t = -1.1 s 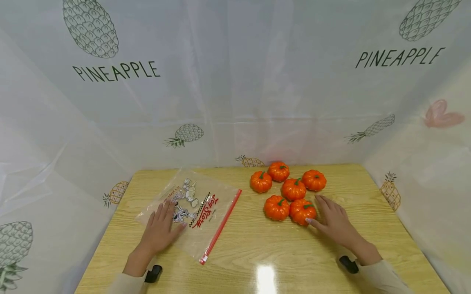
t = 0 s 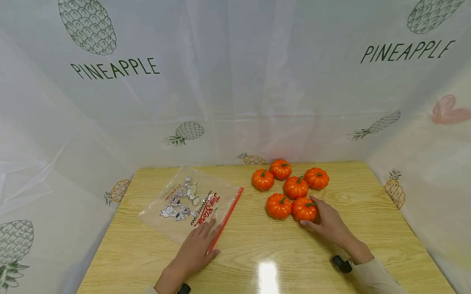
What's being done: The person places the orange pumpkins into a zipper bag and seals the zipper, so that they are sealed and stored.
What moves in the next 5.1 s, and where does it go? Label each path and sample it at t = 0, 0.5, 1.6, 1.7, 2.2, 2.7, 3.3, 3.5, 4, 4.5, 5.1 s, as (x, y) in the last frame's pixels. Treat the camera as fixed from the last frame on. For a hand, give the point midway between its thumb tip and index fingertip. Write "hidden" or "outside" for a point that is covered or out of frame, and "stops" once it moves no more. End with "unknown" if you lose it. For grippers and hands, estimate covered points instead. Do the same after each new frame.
small orange pumpkin: (304, 210) (304, 209) (307, 214) (308, 215) (288, 221) (258, 223) (235, 221) (230, 221) (224, 221) (221, 219) (221, 218)
left hand: (221, 242) (220, 241) (212, 230) (213, 230) (212, 228) (214, 227) stops
right hand: (310, 212) (309, 211) (312, 216) (311, 217) (291, 223) (259, 226) (237, 224) (231, 224) (222, 224) stops

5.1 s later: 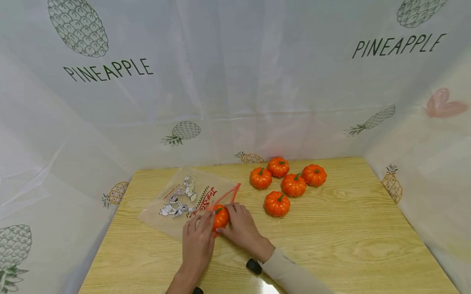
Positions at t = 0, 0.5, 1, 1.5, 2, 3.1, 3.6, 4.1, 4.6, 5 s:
small orange pumpkin: (219, 217) (213, 218) (204, 218) stops
small orange pumpkin: (277, 204) (277, 204) (277, 204) (277, 204) (277, 204) (274, 207) (250, 216) (233, 218) (226, 216) (223, 215)
left hand: (214, 227) (216, 226) (213, 223) (214, 222) (214, 222) (213, 222) (215, 220) (220, 220) stops
right hand: (220, 221) (218, 222) (238, 218) (276, 212) (284, 210) (279, 210) (255, 220) (236, 220) (228, 218) (223, 218)

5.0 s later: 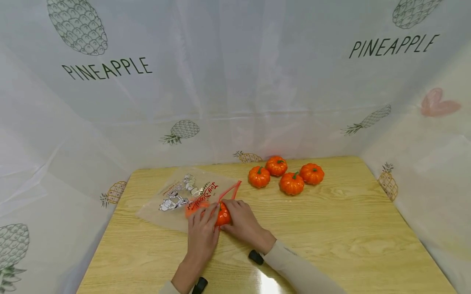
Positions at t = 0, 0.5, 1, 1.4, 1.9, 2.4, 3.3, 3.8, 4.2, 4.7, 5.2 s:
small orange pumpkin: (222, 214) (221, 214) (217, 214) (211, 213) (207, 208) stops
right hand: (222, 217) (226, 216) (222, 219) (222, 221) (240, 216) (274, 208) (301, 194) (298, 189) stops

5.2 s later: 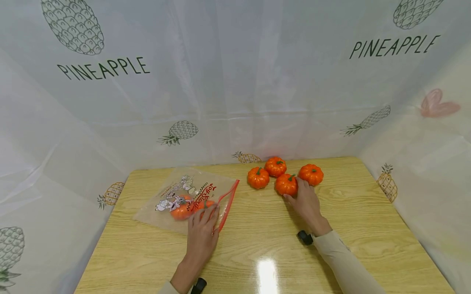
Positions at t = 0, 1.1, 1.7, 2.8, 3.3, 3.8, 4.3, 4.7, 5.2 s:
small orange pumpkin: (286, 185) (279, 196) (265, 204) (242, 215) (237, 216) (233, 217) (229, 217) (225, 217) (220, 216)
right hand: (295, 188) (286, 200) (271, 208) (248, 219) (242, 220) (236, 220) (231, 220) (226, 219) (220, 218)

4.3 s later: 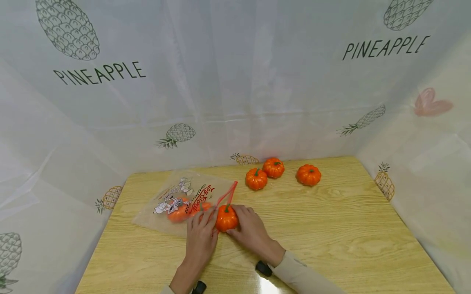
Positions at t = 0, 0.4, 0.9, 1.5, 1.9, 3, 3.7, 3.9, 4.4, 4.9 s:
small orange pumpkin: (227, 219) (223, 218) (218, 217) (218, 216) (214, 217) (204, 214) stops
right hand: (229, 222) (224, 220) (219, 219) (224, 219) (222, 220) (238, 216) (277, 202) (286, 199) (304, 191) (313, 181)

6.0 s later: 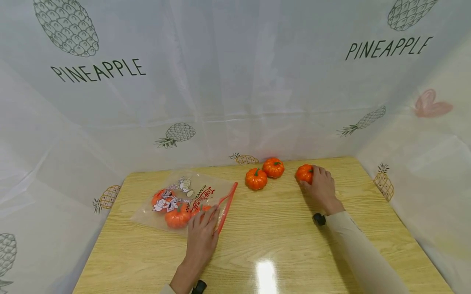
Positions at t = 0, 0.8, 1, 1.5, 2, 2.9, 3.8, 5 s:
small orange pumpkin: (307, 175) (306, 178) (305, 180) (295, 189) (274, 200) (249, 211) (231, 207) (228, 203)
right hand: (311, 176) (310, 178) (310, 181) (299, 190) (277, 202) (250, 214) (232, 210) (230, 205)

